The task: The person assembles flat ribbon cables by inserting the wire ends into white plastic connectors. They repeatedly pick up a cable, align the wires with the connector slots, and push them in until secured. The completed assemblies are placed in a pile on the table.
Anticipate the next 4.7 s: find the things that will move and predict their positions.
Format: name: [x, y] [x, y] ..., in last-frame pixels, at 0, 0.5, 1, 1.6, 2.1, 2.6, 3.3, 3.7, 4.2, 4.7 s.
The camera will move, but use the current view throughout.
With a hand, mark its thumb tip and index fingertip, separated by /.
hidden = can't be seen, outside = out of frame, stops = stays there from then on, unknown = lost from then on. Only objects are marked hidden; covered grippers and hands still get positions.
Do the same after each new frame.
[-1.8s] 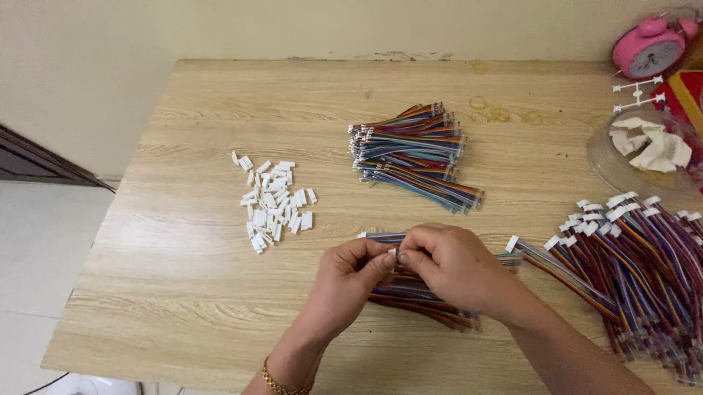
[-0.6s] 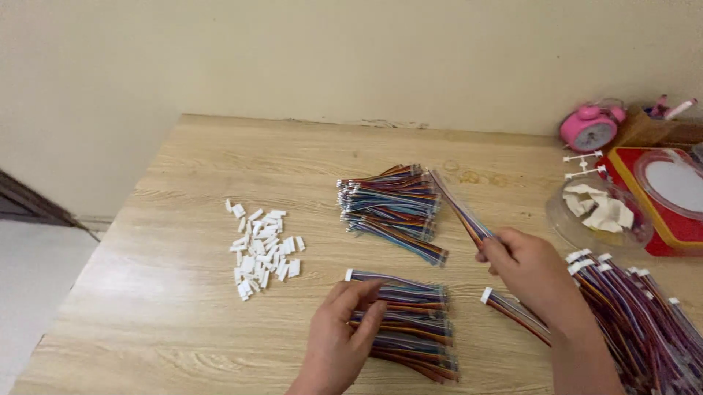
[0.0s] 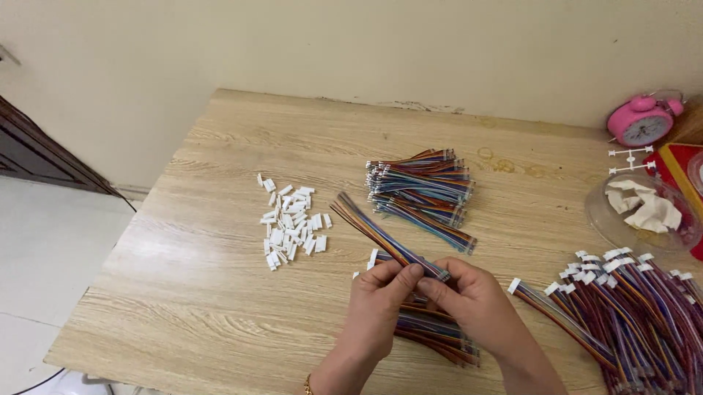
multicolored ribbon cable: [390, 238] [392, 248] [409, 259] [431, 259] [431, 265] [438, 270] [444, 269] [456, 258] [457, 257] [470, 257]
white plastic connector: [326, 221] [326, 221] [326, 221] [326, 221] [326, 221] [326, 221] [326, 221] [326, 221] [326, 221] [351, 239]
left hand: [414, 268]/[423, 268] [409, 268]/[415, 273] [340, 232]/[350, 233] [393, 250]/[395, 258] [393, 256]/[399, 258] [388, 257]/[404, 256] [399, 264]/[401, 270] [402, 264]/[408, 268] [397, 267]/[394, 264] [338, 227]/[323, 225]
right hand: [425, 284]/[420, 283] [433, 285]/[430, 290] [451, 292]/[450, 302] [412, 262]/[409, 245] [406, 269]/[398, 261] [411, 271]/[407, 270] [417, 279]/[414, 279] [413, 273]/[410, 275] [413, 276]/[409, 277] [425, 272]/[426, 275]

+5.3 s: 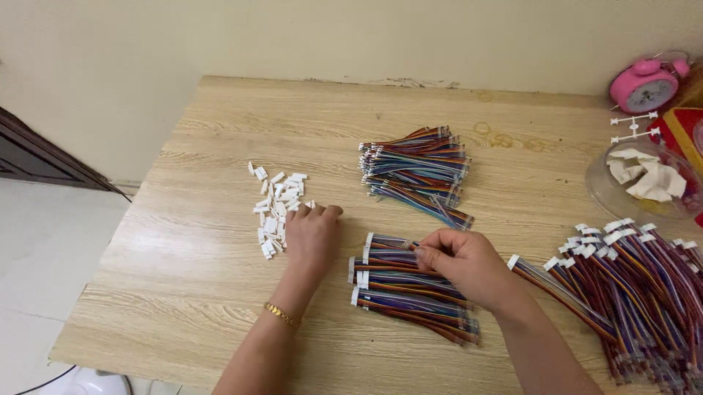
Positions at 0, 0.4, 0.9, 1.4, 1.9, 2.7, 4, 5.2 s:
multicolored ribbon cable: [461, 239] [456, 237] [459, 241] [459, 242] [480, 252] [476, 257] [485, 256] [484, 258]
white plastic connector: [378, 245] [403, 262] [395, 254] [396, 253] [396, 252] [401, 256] [405, 255] [408, 259]
left hand: [335, 219]/[338, 214] [400, 264]/[408, 247] [392, 255]/[394, 236] [400, 264]/[412, 237] [388, 248]/[400, 236] [391, 253]/[405, 239] [401, 258]/[410, 239] [405, 264]/[411, 243]
right hand: [421, 252]/[419, 256] [421, 249]/[414, 254] [419, 255]/[419, 265] [421, 257]/[416, 262] [420, 267]/[427, 273] [422, 272]/[427, 275] [425, 272]/[433, 274] [431, 273]/[435, 279]

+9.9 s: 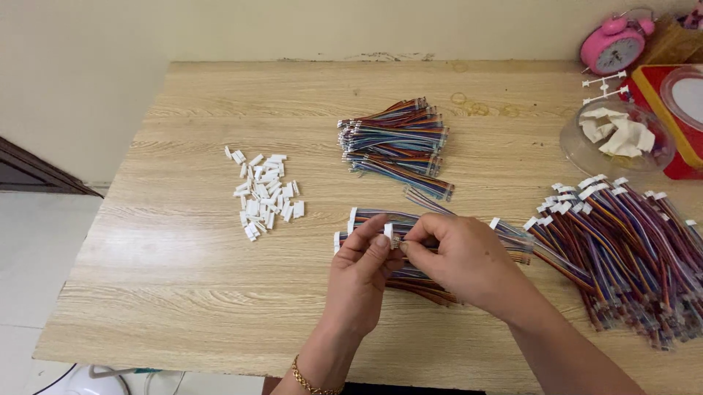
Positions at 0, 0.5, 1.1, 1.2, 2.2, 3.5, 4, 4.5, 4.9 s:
left hand: [381, 238]/[384, 220] [388, 241]/[390, 223] [387, 238]/[398, 242] [387, 238]/[399, 243] [388, 239]/[397, 245] [395, 242]/[407, 240] [395, 243]/[404, 242] [391, 241]/[402, 243] [390, 240]/[402, 242]

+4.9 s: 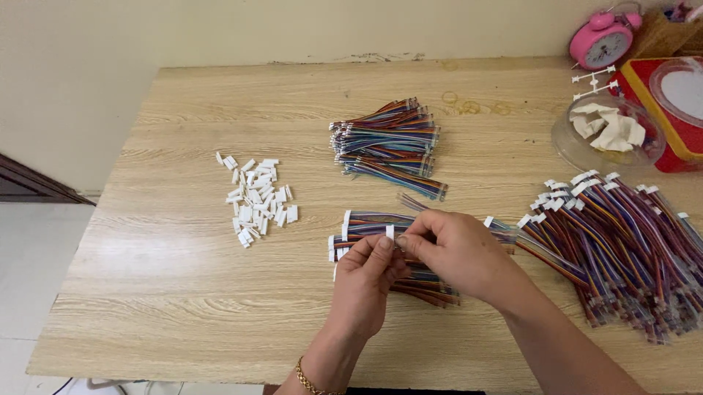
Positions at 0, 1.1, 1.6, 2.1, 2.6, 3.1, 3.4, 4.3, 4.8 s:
multicolored ribbon cable: [456, 233] [453, 224] [448, 226] [437, 221] [423, 208] [393, 188] [390, 185] [395, 187] [404, 184]
white plastic connector: [390, 233] [385, 226] [384, 225] [380, 222] [365, 213] [346, 199] [341, 194] [350, 195] [343, 190]
left hand: [384, 239]/[396, 241] [380, 234]/[390, 238] [377, 231]/[387, 236] [375, 230]/[384, 233] [360, 219]/[369, 224] [340, 204]/[350, 210] [337, 200]/[347, 204] [341, 200]/[352, 207] [337, 196]/[347, 205]
right hand: [400, 242]/[410, 242] [399, 244]/[404, 241] [400, 244]/[402, 239] [389, 237]/[397, 242] [377, 226]/[383, 228] [357, 205]/[359, 211] [348, 199]/[353, 205] [360, 203]/[360, 206] [367, 198]/[372, 191]

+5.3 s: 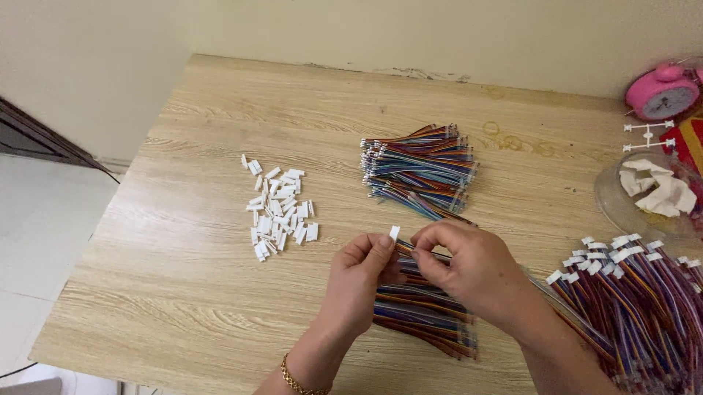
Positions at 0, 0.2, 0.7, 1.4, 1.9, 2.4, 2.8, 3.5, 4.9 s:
multicolored ribbon cable: [450, 248] [450, 246] [448, 244] [465, 252] [474, 254] [460, 247] [464, 252] [463, 243] [462, 216]
white plastic connector: [394, 233] [393, 233] [387, 228] [395, 237] [397, 237] [400, 236] [402, 243] [393, 232] [381, 224]
left hand: [386, 237]/[396, 251] [384, 237]/[394, 250] [381, 235]/[392, 246] [385, 239]/[397, 249] [388, 241]/[398, 251] [396, 245]/[404, 251] [393, 249]/[401, 256] [385, 238]/[394, 247] [375, 232]/[387, 238]
right hand: [419, 256]/[422, 249] [415, 254]/[418, 247] [422, 258]/[426, 257] [421, 258]/[428, 251] [417, 256]/[428, 252] [418, 254]/[418, 255] [422, 256]/[426, 260] [417, 240]/[421, 233] [401, 240]/[397, 238]

